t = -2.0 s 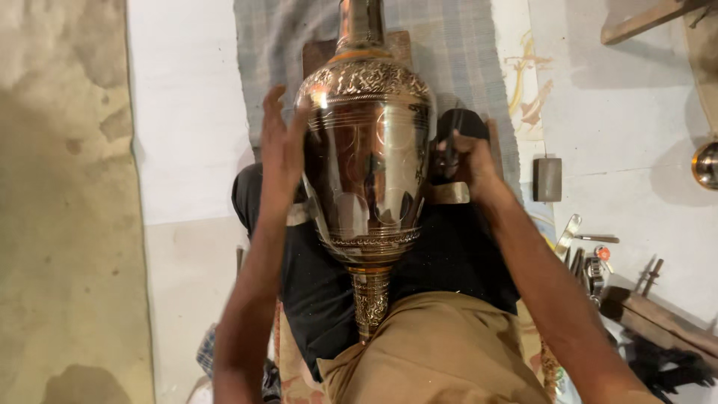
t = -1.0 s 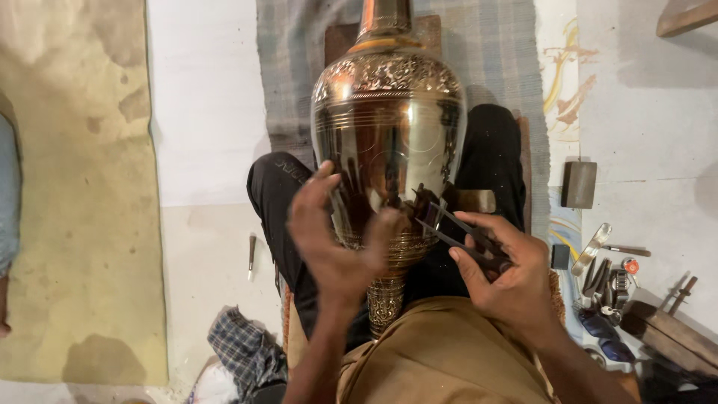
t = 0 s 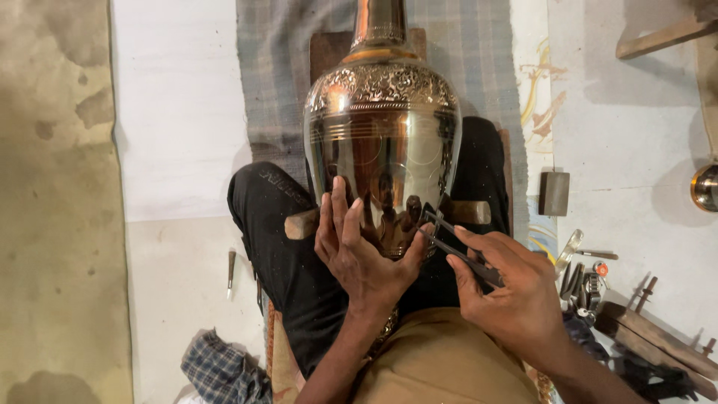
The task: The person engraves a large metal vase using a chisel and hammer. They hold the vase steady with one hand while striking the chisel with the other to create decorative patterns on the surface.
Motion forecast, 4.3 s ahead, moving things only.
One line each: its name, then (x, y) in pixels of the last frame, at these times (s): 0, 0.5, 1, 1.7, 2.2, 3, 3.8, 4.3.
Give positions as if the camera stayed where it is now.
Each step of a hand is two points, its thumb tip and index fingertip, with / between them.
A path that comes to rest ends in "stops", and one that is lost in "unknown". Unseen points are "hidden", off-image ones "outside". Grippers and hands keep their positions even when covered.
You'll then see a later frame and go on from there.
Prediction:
large engraved metal vase: (383, 155) (386, 159) (386, 157) (379, 162) (378, 159) (370, 154) (363, 146) (387, 157)
dark metal divider compass: (466, 249) (446, 231) (450, 233) (435, 233) (425, 229) (454, 244) (441, 228) (513, 140)
left hand: (423, 226)/(358, 202) (422, 228)/(362, 203) (422, 229)/(364, 204) (423, 230)/(362, 200) (424, 231)/(369, 200) (438, 240)/(384, 202) (422, 228)/(361, 203) (413, 225)/(351, 186)
right hand: (450, 258)/(459, 223) (451, 245)/(433, 218) (454, 243)/(438, 213) (458, 252)/(437, 231) (456, 239)/(436, 222) (432, 237)/(446, 238) (449, 242)/(488, 244) (509, 121)/(486, 137)

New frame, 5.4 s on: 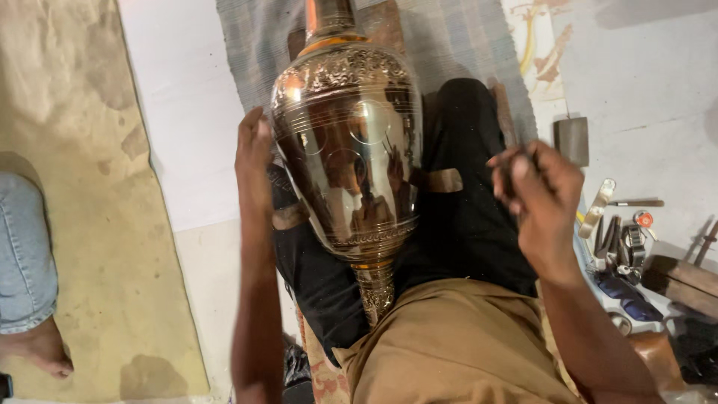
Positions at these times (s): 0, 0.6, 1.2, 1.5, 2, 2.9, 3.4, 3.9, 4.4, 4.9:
large engraved metal vase: (349, 148) (324, 141) (327, 141) (327, 140) (323, 145) (313, 146) (315, 146) (311, 143) (342, 161) (353, 155)
dark metal divider compass: (507, 177) (413, 224) (395, 207) (399, 204) (413, 205) (401, 202) (382, 202) (401, 203) (481, 112) (455, 132)
left hand: (261, 128)/(258, 112) (380, 199)/(308, 178) (379, 198)/(315, 177) (379, 201)/(314, 178) (379, 203)/(313, 178) (394, 213)/(324, 183) (396, 217)/(321, 185) (389, 212)/(317, 187) (340, 174)/(290, 143) (271, 92)/(300, 91)
right hand: (517, 151)/(500, 165) (402, 235)/(405, 199) (394, 221)/(385, 186) (396, 220)/(389, 187) (425, 248)/(408, 196) (398, 218)/(407, 191) (388, 221)/(398, 201) (418, 213)/(430, 210) (473, 89)/(456, 107) (463, 132)/(454, 139)

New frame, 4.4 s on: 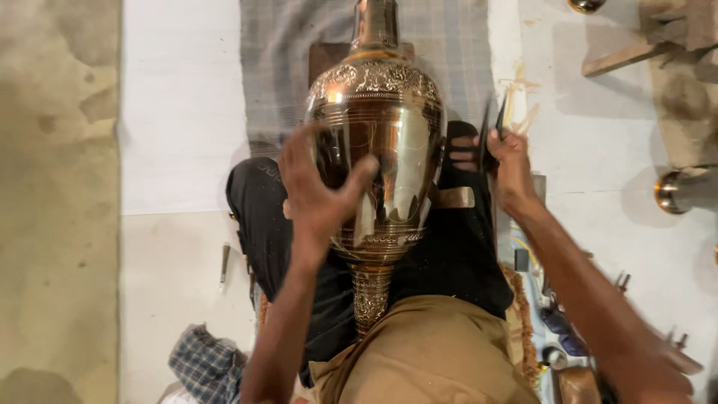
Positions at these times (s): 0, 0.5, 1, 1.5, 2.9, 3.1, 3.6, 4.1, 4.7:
large engraved metal vase: (375, 155) (360, 163) (392, 141) (386, 127) (388, 125) (386, 126) (378, 122) (364, 123) (366, 122)
dark metal divider compass: (490, 137) (454, 157) (509, 197) (462, 210) (455, 198) (433, 194) (421, 199) (450, 191) (429, 204)
left hand: (372, 166)/(326, 131) (292, 90)/(316, 97) (371, 171)/(327, 126) (421, 191)/(370, 151) (422, 189)/(380, 153) (425, 189)/(381, 154) (428, 196)/(381, 153) (426, 197)/(380, 163) (425, 205)/(383, 170)
right hand: (489, 116)/(468, 131) (460, 158)/(453, 163) (493, 202)/(492, 189) (449, 220)/(457, 189) (454, 209)/(452, 182) (458, 219)/(440, 189) (449, 203)/(466, 202) (446, 203)/(451, 186) (439, 231)/(432, 201)

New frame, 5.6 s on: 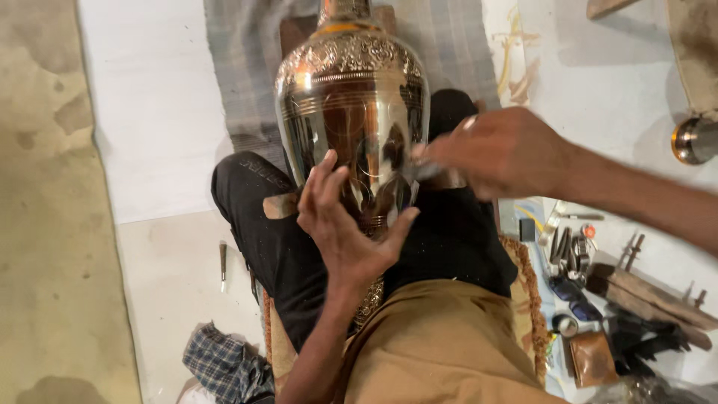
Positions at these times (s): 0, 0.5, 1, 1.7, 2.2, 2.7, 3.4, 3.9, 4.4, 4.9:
large engraved metal vase: (353, 129) (362, 150) (361, 145) (378, 112) (383, 109) (384, 111) (379, 112) (367, 124) (356, 124) (362, 110)
dark metal divider compass: (426, 169) (446, 135) (530, 131) (463, 203) (454, 192) (459, 184) (427, 186) (442, 170) (444, 191) (413, 184)
left hand: (406, 204)/(342, 167) (288, 63)/(305, 70) (277, 84)/(294, 86) (421, 182)/(361, 147) (424, 181)/(366, 150) (425, 182)/(367, 150) (424, 186)/(373, 148) (432, 191)/(371, 162) (437, 201)/(372, 163) (422, 191)/(374, 163)
right hand: (452, 176)/(431, 154) (453, 128)/(443, 137) (535, 112)/(511, 137) (449, 217)/(457, 183) (453, 208)/(446, 177) (453, 198)/(451, 166) (438, 206)/(456, 178) (476, 193)/(452, 162) (443, 199)/(460, 189) (434, 237)/(429, 214)

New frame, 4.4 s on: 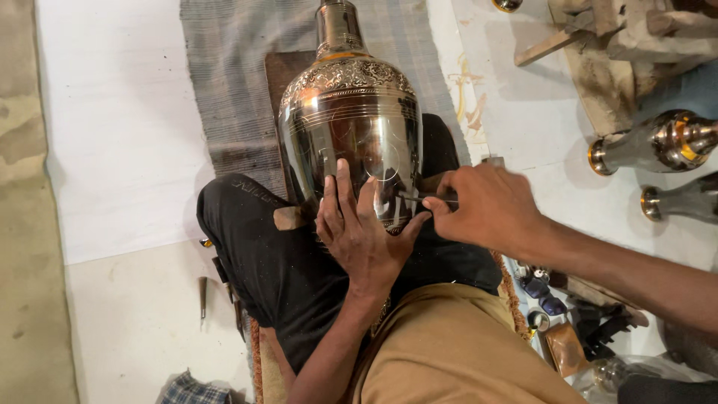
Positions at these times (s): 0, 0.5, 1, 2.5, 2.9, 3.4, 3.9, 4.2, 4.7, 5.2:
large engraved metal vase: (351, 144) (353, 133) (354, 143) (381, 137) (379, 140) (379, 140) (376, 139) (370, 139) (377, 131) (369, 134)
dark metal divider compass: (432, 200) (404, 196) (409, 200) (463, 205) (458, 201) (442, 185) (450, 198) (431, 188) (427, 190) (456, 176)
left hand: (430, 208)/(370, 178) (413, 202)/(371, 178) (421, 208)/(363, 178) (422, 192)/(370, 159) (419, 194)/(369, 166) (422, 191)/(370, 167) (422, 192)/(370, 168) (425, 192)/(372, 166) (428, 203)/(382, 163) (431, 211)/(389, 171)
right hand: (433, 206)/(445, 196) (432, 241)/(423, 221) (443, 202)/(455, 191) (454, 218)/(458, 185) (451, 216)/(451, 185) (458, 200)/(439, 178) (451, 212)/(444, 188) (441, 193)/(448, 187) (447, 185)/(472, 184) (460, 194)/(460, 174)

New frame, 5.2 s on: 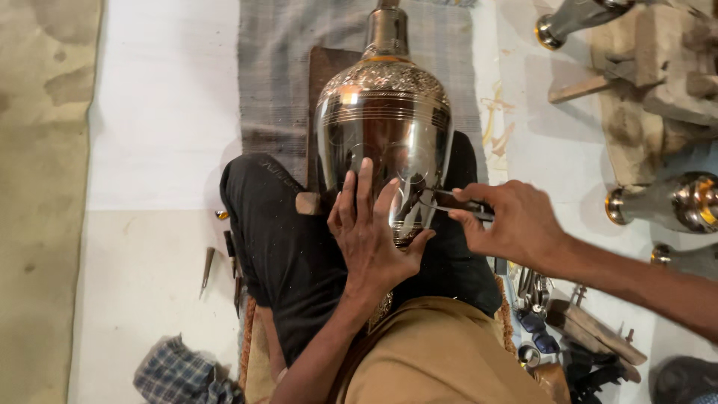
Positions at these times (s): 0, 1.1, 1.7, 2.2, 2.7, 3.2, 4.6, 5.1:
large engraved metal vase: (383, 146) (374, 154) (402, 149) (402, 149) (402, 149) (402, 149) (369, 165) (361, 170)
dark metal divider compass: (460, 204) (433, 222) (499, 215) (474, 233) (475, 235) hidden (485, 244) (485, 244)
flat wooden mallet stick: (486, 180) (486, 180) (486, 180) (486, 180) (486, 180) (486, 180) (461, 229) (482, 208)
small metal chisel: (238, 294) hidden hidden hidden hidden (217, 268) hidden hidden
left hand: (429, 233)/(394, 183) (420, 234)/(380, 192) (306, 283)/(259, 273) (206, 273)/(196, 281) (231, 297)/(226, 293) (220, 264)/(228, 264) (315, 82)/(314, 87) (242, 170)/(226, 173)
right hand: (460, 222)/(465, 204) (452, 227)/(465, 227) (493, 213)/(492, 204) (473, 244)/(478, 237) (467, 252)/(476, 251) (454, 241)/(467, 223) (422, 270)/(413, 261) (438, 253)/(438, 243)

